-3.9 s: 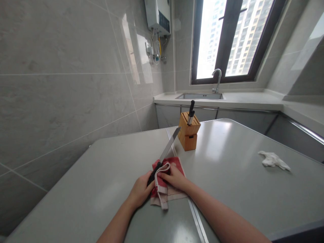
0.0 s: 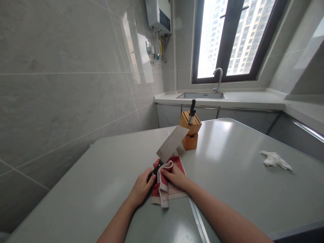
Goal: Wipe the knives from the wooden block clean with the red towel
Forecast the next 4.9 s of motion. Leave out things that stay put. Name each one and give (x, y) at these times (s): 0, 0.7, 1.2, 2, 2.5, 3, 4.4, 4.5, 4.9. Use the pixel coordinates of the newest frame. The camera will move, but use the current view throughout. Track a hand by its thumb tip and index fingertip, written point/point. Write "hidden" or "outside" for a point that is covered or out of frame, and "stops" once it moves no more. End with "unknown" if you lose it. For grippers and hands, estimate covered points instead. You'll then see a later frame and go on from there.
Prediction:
cleaver with black handle: (169, 150) (171, 150) (169, 153) (169, 151) (170, 151) (170, 151) (156, 158) (156, 157) (160, 156)
red patterned towel: (167, 183) (167, 184) (166, 186) (168, 183) (168, 182) (169, 181) (171, 174) stops
left hand: (156, 175)/(156, 179) (156, 177)/(154, 174) (157, 179)/(151, 180) (159, 179)/(156, 181) (160, 181)/(160, 179) (160, 182)/(160, 179) (124, 164)/(124, 163) (124, 164)/(124, 162) (137, 164)/(138, 165)
right hand: (160, 170)/(159, 169) (160, 171)/(160, 168) (159, 176)/(157, 174) (164, 165)/(163, 167) unknown

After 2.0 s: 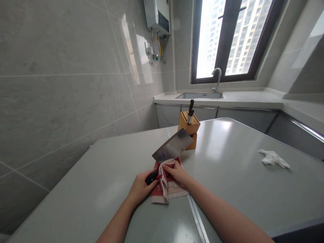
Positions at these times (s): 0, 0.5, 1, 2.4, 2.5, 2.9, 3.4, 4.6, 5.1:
cleaver with black handle: (169, 151) (169, 150) (170, 150) (156, 158) (155, 157) (159, 155) (171, 150) stops
red patterned towel: (167, 182) (167, 181) (168, 180) (170, 173) (170, 173) (171, 173) (170, 176) (169, 180) (169, 180)
left hand: (159, 179)/(156, 180) (159, 180)/(159, 179) (159, 181)/(160, 178) (124, 164)/(123, 163) (124, 164)/(123, 162) (136, 164)/(137, 165) (153, 173)/(153, 170) (159, 182)/(160, 177) (158, 181)/(160, 175)

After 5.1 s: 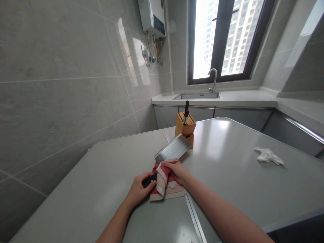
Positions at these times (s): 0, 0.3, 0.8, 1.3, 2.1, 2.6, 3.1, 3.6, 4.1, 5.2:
red patterned towel: (166, 181) (166, 181) (166, 181) (166, 181) (166, 182) (166, 182) (166, 182) (166, 182) (166, 182) (171, 175)
left hand: (155, 182)/(157, 176) (155, 182)/(156, 176) (155, 181)/(156, 176) (153, 178)/(154, 173) (155, 179)/(150, 161) (154, 180)/(148, 160) (154, 180)/(148, 160) (155, 180)/(149, 161) (154, 180)/(149, 162) (154, 181)/(153, 179)
right hand: (164, 162)/(163, 161) (164, 162)/(164, 162) (164, 162)/(164, 161) (164, 162)/(164, 161) (162, 164)/(162, 162) (162, 167)/(160, 162) (162, 167)/(160, 162) (162, 167)/(160, 161) (162, 167)/(160, 161) (173, 154)/(173, 153)

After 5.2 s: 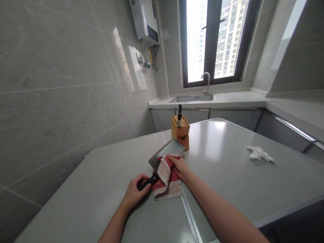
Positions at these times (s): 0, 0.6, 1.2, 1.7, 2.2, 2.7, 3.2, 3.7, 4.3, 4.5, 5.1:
cleaver with black handle: (161, 156) (161, 155) (174, 141) (213, 102) (199, 97) (203, 96) (208, 97) (203, 102) (196, 106) (196, 107) (191, 121)
left hand: (151, 184)/(150, 182) (145, 181)/(145, 175) unknown

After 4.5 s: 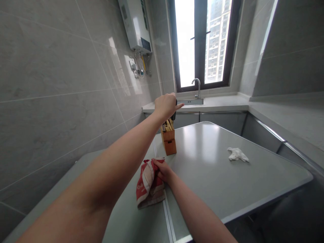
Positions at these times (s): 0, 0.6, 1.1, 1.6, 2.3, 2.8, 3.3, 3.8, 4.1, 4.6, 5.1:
cleaver with black handle: (174, 113) (172, 126) (173, 127) (172, 122) stops
left hand: (184, 104)/(173, 102) (182, 117)/(171, 115) (183, 115)/(172, 112) (158, 141)/(153, 132) (138, 172)/(140, 172) (135, 170)/(137, 168) (134, 169)/(135, 166) (136, 171)/(138, 170) (132, 169)/(134, 169) (133, 169)/(132, 165) (134, 170)/(131, 166)
right hand: (153, 159)/(151, 160) (153, 159)/(151, 160) (153, 159)/(152, 159) (153, 159)/(150, 159) (151, 159)/(149, 160) (147, 161)/(147, 164) (149, 166)/(146, 164) (145, 167)/(147, 165) (151, 167)/(152, 167) (151, 163)/(151, 160) (152, 161)/(151, 155)

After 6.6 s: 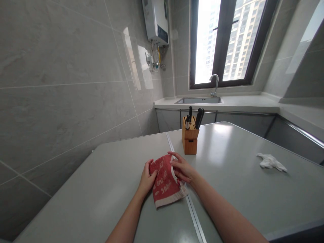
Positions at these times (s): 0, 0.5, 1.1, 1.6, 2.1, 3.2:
red patterned towel: (168, 180) (169, 181) (168, 183) (167, 183) (176, 174) (179, 171)
left hand: (156, 170)/(153, 160) (156, 171)/(153, 160) (155, 170)/(150, 157) (154, 170)/(150, 158) (162, 174)/(160, 161) (167, 182)/(169, 181)
right hand: (172, 162)/(170, 153) (176, 162)/(174, 155) (173, 167)/(172, 150) (173, 165)/(171, 152) (182, 157)/(180, 151) (185, 140)/(201, 131)

